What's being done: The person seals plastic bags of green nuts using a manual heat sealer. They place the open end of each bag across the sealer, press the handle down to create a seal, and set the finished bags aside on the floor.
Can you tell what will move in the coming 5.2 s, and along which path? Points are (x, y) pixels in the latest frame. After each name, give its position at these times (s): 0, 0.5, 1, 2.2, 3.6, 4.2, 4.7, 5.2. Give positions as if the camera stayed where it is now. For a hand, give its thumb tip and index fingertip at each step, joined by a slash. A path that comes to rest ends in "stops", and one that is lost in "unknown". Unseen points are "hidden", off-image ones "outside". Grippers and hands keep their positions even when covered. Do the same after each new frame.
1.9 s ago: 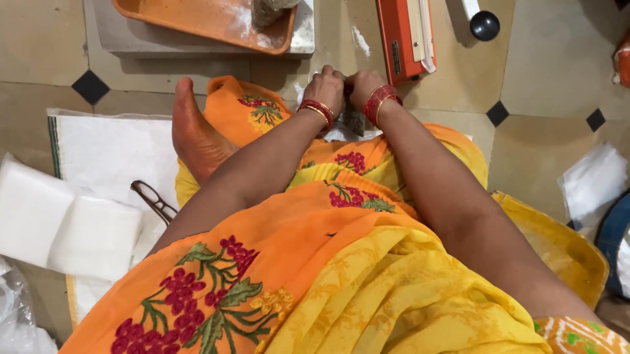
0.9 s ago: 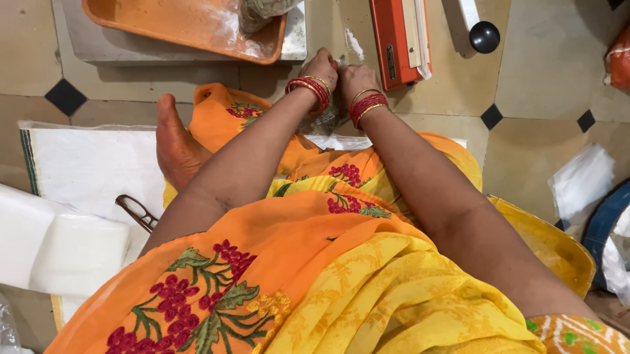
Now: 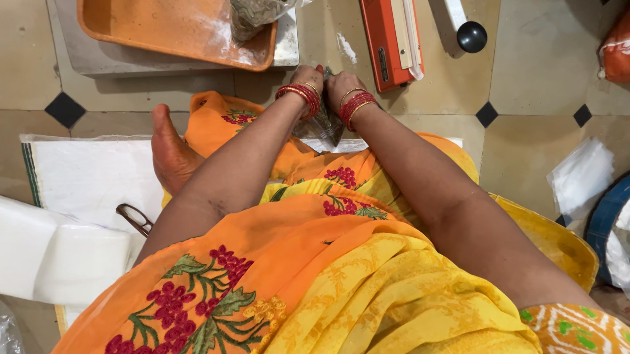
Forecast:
open crinkled packet of green nuts: (324, 116) (325, 121) (333, 113) (338, 124) (329, 112) (333, 117) (331, 122) (332, 123)
left hand: (321, 66)/(318, 81) (318, 70)/(317, 82) (317, 73)/(314, 84) (327, 92)/(326, 103) (325, 116)/(302, 98) (329, 117)/(318, 93) (325, 118)/(317, 95) (319, 112)/(317, 98)
right hand: (332, 94)/(333, 93) (334, 101)/(335, 98) (333, 94)/(335, 88) (298, 4)/(302, 3) (328, 97)/(334, 89) (329, 101)/(331, 92) (332, 104)/(330, 93) (332, 102)/(332, 98)

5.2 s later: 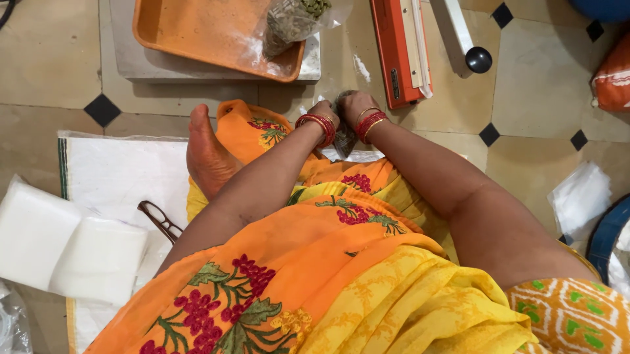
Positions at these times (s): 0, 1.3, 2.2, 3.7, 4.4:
open crinkled packet of green nuts: (344, 133) (355, 124) (356, 130) (343, 119) (344, 125)
left hand: (331, 121)/(329, 108) (334, 119)/(332, 108) (338, 120)/(337, 109) (336, 113)/(320, 92) (330, 108)/(328, 100)
right hand: (344, 112)/(344, 108) (360, 99)/(359, 95) (317, 18)/(319, 7) (349, 108)/(348, 98) (343, 115)/(344, 106)

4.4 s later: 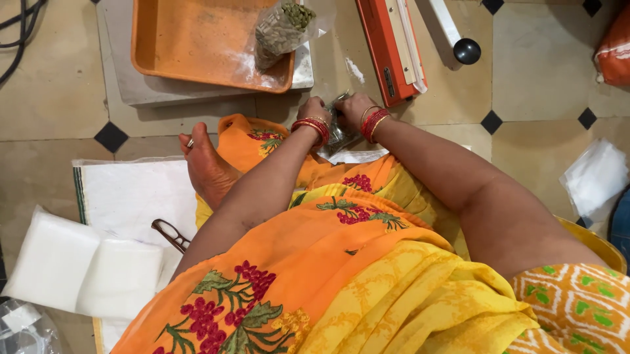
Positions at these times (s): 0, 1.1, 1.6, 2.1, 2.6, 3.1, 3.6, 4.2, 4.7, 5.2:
small clear bag of green nuts: (282, 31) (282, 31) (282, 31) (282, 31) (282, 31) (282, 31) (282, 31) (282, 31) (268, 19) (353, 82)
left hand: (324, 113)/(322, 105) (326, 113)/(325, 107) (325, 117)/(323, 112) (326, 115)/(322, 113) (325, 116)/(321, 114) (327, 111)/(325, 110) (318, 121)/(319, 121) (326, 97)/(334, 68) (281, 25)/(278, 21) (364, 61)/(356, 60)
right hand: (338, 117)/(339, 109) (338, 121)/(343, 118) (342, 114)/(341, 109) (356, 100)/(351, 100) (320, 10)/(316, 8) (351, 38)/(351, 42) (349, 117)/(346, 115) (352, 122)/(347, 118) (355, 109)/(350, 98) (397, 81)/(388, 47)

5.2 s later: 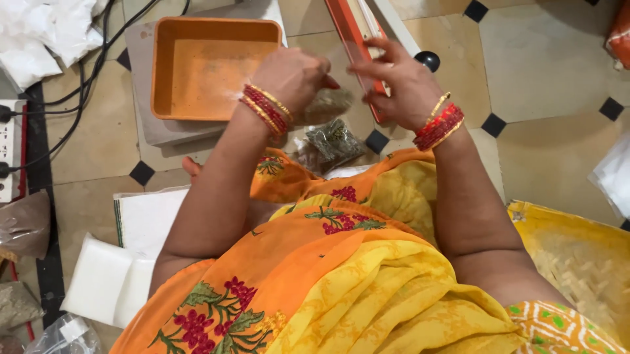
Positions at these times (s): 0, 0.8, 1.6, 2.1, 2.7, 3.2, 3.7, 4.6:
small clear bag of green nuts: (323, 103) (345, 88) (351, 82) (358, 65) (355, 64) (352, 56) (351, 52) (356, 71)
heat sealer handle with black knob: (400, 25) (400, 25) (400, 25) (400, 25) (394, 31) (385, 44) (383, 40) (376, 23)
left hand: (332, 83)/(325, 83) (332, 70)/(333, 64) (335, 55)/(322, 46) (347, 72)/(339, 71) (347, 72)/(337, 65) (338, 57)/(340, 59) (341, 55)/(341, 54) (344, 77)/(342, 82)
right hand: (365, 98)/(350, 68) (371, 83)/(370, 76) (377, 65)/(379, 65) (397, 45)/(385, 51) (408, 41)/(416, 28) (403, 33)/(409, 36) (404, 32)/(402, 45) (409, 58)/(408, 57)

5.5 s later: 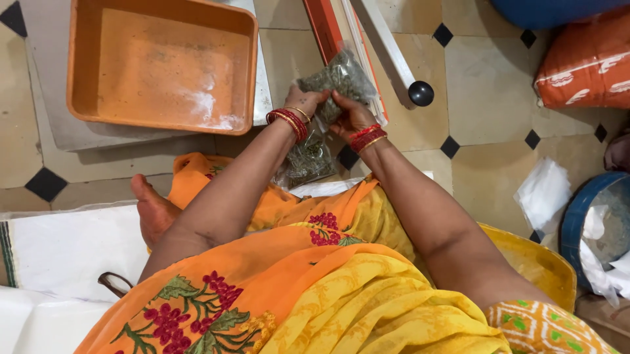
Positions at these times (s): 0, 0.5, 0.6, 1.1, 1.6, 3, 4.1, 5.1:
small clear bag of green nuts: (340, 86) (333, 96) (328, 100) (319, 141) hidden hidden hidden hidden
empty clear plastic bag: hidden hidden hidden hidden hidden hidden (196, 242) (212, 143)
left hand: (329, 90)/(315, 93) (327, 113)/(324, 98) (324, 115)/(319, 102) (258, 121)/(254, 122) (255, 136)/(254, 132) (81, 294)/(78, 293) (179, 231)/(181, 237) (198, 167)/(186, 174)
right hand: (335, 90)/(331, 90) (333, 118)/(329, 101) (330, 122)/(325, 103) (329, 130)/(329, 119) (300, 141)/(305, 127) (354, 150)/(359, 133) (253, 211)/(234, 163) (259, 154)/(259, 141)

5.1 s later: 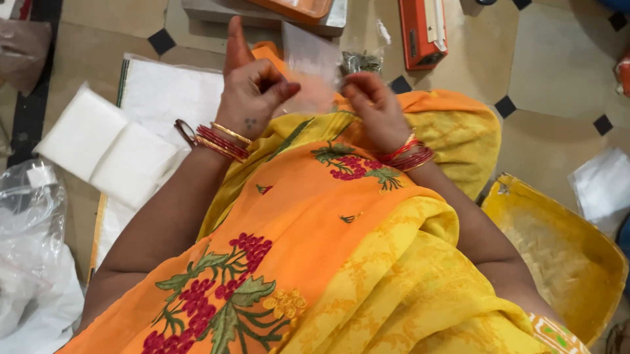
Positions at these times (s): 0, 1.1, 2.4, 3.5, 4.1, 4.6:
open crinkled packet of green nuts: (360, 65) (361, 85) (370, 65) (399, 132) (462, 162) (435, 148)
empty clear plastic bag: (311, 67) (309, 72) (307, 57) (382, 63) (463, 110) (447, 93)
left hand: (296, 86)/(281, 92) (303, 95)/(306, 90) (321, 99)/(311, 92) (388, 116)/(387, 111) (481, 153)/(456, 143) (425, 112)/(430, 109)
right hand: (351, 91)/(352, 79) (377, 77)/(373, 61) (383, 56)/(385, 59) (412, 137)/(424, 109) (484, 176)/(478, 159) (461, 137)/(450, 115)

